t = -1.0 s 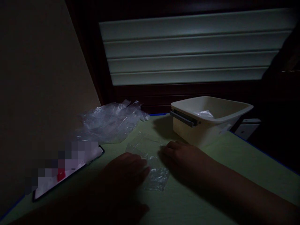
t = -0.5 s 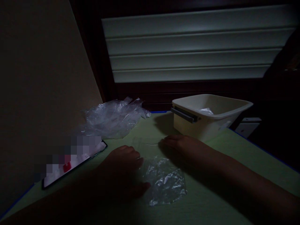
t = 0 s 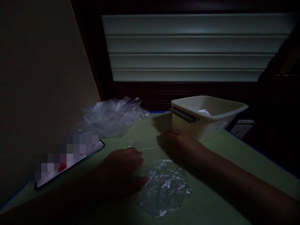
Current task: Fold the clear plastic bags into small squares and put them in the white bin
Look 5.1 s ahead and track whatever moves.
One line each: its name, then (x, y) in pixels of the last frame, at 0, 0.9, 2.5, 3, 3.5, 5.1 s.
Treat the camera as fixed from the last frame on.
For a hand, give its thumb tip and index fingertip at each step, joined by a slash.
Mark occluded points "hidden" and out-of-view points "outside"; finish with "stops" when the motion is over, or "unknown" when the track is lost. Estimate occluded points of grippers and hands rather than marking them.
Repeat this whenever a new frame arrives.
clear plastic bag: (158, 176) (158, 171) (163, 174) (160, 174) (163, 173) (160, 167)
left hand: (148, 177)/(141, 169) (138, 145)/(135, 138) (127, 157)/(137, 158) (122, 161)/(137, 156) (122, 162)/(137, 157) unknown

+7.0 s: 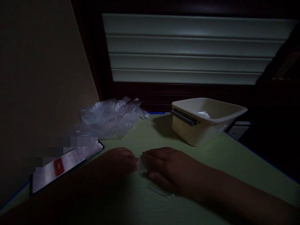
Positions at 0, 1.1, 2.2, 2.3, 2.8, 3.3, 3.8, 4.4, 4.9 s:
clear plastic bag: (152, 176) (162, 172) (159, 169) (160, 170) (158, 172) (160, 173) (161, 170) (155, 166) (154, 166)
right hand: (152, 175)/(144, 163) (173, 155)/(176, 157) (177, 160)/(174, 161) (179, 161)/(174, 162) (178, 165)/(173, 166) (182, 169)/(174, 175) (185, 164)/(176, 169) (165, 171)/(162, 171) (166, 171)/(161, 170)

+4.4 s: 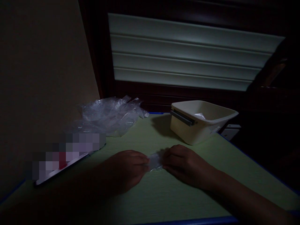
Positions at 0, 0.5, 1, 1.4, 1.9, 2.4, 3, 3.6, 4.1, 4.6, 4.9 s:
clear plastic bag: (155, 162) (153, 161) (154, 160) (154, 159) (155, 159) (153, 159) (155, 159) (155, 155) (154, 162) (154, 161) (154, 158)
left hand: (146, 170)/(150, 172) (149, 184)/(151, 174) (137, 220)/(149, 175) (138, 221)/(150, 175) (139, 224)/(150, 176) outside/(150, 176) (141, 223)/(151, 176) (149, 214)/(155, 175) (142, 169)/(151, 172) (139, 167)/(152, 168) (145, 165)/(152, 164)
right hand: (164, 166)/(161, 167) (165, 166)/(160, 166) (162, 188)/(159, 155) (161, 185)/(156, 154) (164, 175)/(162, 150) (159, 189)/(154, 155) (163, 173)/(161, 150) (173, 157)/(167, 146) (168, 172)/(157, 166) (162, 168)/(158, 171) (166, 165)/(160, 169)

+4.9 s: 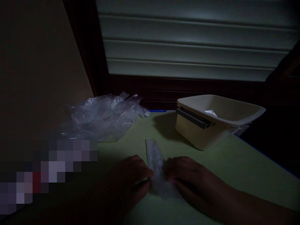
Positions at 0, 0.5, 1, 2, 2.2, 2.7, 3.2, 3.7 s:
clear plastic bag: (157, 171) (157, 165) (158, 166) (158, 164) (157, 164) (158, 165) (158, 168) (156, 166)
left hand: (145, 180)/(155, 180) (149, 177)/(149, 184) (148, 178)/(154, 179) (150, 180)/(159, 172) (151, 184)/(160, 171) (147, 181)/(158, 168) (145, 177)/(157, 172) (148, 174)/(155, 175)
right hand: (173, 182)/(165, 187) (167, 180)/(165, 183) (164, 175)/(173, 174) (171, 168)/(160, 160) (168, 175)/(159, 174) (168, 172)/(159, 172) (169, 170)/(161, 175) (165, 173)/(160, 179)

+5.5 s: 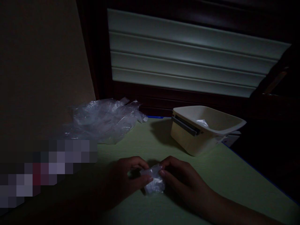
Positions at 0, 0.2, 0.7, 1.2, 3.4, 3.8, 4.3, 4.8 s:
clear plastic bag: (153, 179) (152, 177) (156, 178) (154, 177) (200, 118) stops
right hand: (158, 172)/(158, 177) (155, 181)/(155, 165) (159, 171)/(160, 172) (160, 176)/(155, 167) (179, 122)/(177, 119) (144, 108)/(143, 102) (123, 124)/(122, 119) (127, 106)/(128, 103)

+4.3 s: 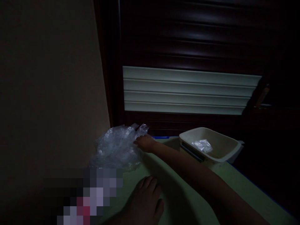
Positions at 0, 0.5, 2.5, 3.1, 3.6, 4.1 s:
clear plastic bag: (134, 142) (135, 146) (148, 183) (158, 196) (157, 191) (163, 186)
left hand: (162, 201)/(163, 188) (162, 200)/(163, 188) (150, 165)/(145, 165) (162, 181)/(154, 167) (145, 165)/(144, 166) (143, 174)/(143, 167)
right hand: (137, 148)/(135, 143) (141, 133)/(141, 129) (164, 162)/(160, 165) (165, 167)/(162, 159) (163, 164)/(163, 163) (170, 154)/(168, 154)

